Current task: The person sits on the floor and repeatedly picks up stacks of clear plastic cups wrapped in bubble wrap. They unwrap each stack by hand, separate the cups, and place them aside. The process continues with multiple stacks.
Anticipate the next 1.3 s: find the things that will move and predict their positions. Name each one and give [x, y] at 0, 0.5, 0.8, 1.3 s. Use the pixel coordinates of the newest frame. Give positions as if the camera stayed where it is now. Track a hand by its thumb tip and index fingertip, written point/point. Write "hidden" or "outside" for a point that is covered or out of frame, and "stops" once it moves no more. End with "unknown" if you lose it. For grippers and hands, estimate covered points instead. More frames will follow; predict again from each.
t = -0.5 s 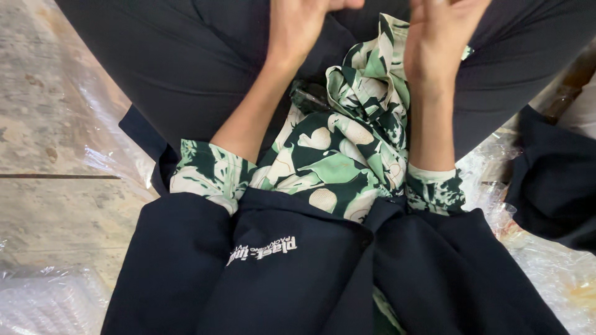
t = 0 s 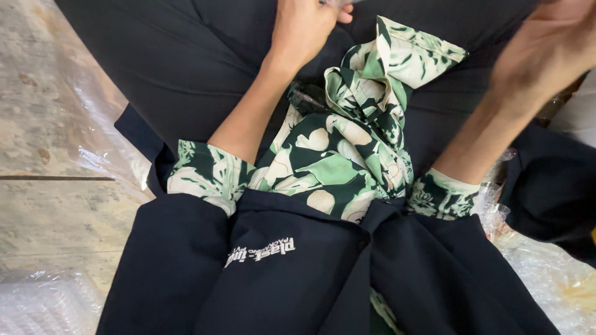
stack of clear plastic cups: [341, 3] [399, 13] [490, 52] [554, 86]
left hand: outside [322, 12]/outside [448, 34]/outside [456, 84]/[491, 61]
right hand: outside [510, 34]/[553, 17] [487, 98]/[531, 73] [496, 64]/[513, 69]

